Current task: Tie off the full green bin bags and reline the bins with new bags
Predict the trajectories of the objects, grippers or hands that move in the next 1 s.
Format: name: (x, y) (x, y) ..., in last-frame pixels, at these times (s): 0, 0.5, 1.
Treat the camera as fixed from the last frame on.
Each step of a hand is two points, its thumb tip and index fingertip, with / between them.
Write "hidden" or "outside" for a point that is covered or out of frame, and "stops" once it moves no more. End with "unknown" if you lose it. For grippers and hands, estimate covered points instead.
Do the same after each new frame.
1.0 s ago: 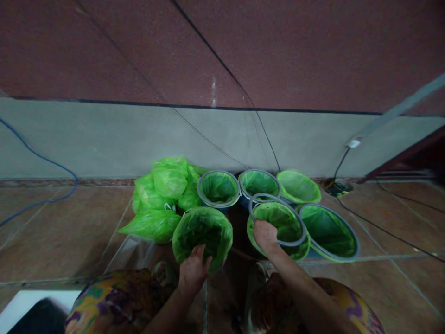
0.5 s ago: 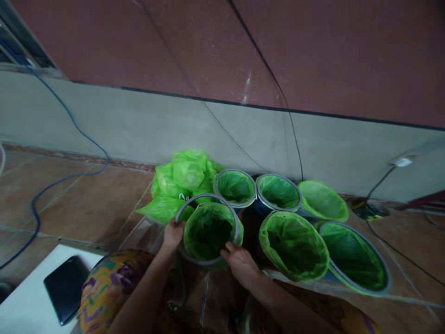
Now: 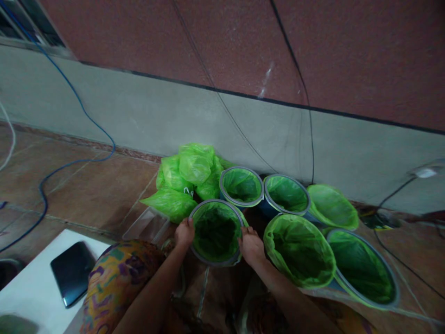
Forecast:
right hand: (241, 239)/(241, 233) (248, 233)/(247, 229) (248, 231)/(247, 228)

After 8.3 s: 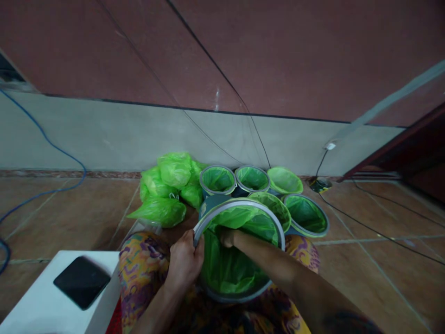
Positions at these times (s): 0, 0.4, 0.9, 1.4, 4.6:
grey plastic bin rim ring: (238, 249) (231, 242) (223, 245) (221, 217) (211, 222)
bin with green liner: (236, 252) (229, 246) (223, 250) (220, 219) (211, 224)
left hand: (200, 236)/(199, 241) (195, 229)/(195, 234) (203, 212)/(201, 213) (205, 240)/(201, 232) (190, 215)/(190, 214)

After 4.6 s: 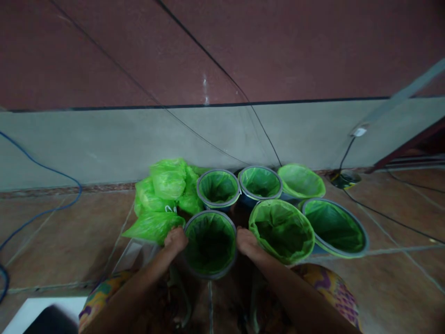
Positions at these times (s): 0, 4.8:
right hand: (239, 235)/(237, 235) (228, 234)/(234, 226)

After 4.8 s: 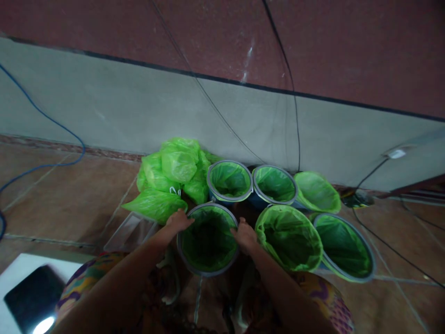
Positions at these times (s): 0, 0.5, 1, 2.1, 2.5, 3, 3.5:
right hand: (233, 230)/(240, 224) (240, 232)/(240, 229) (239, 227)/(239, 226) (242, 229)/(241, 229) stops

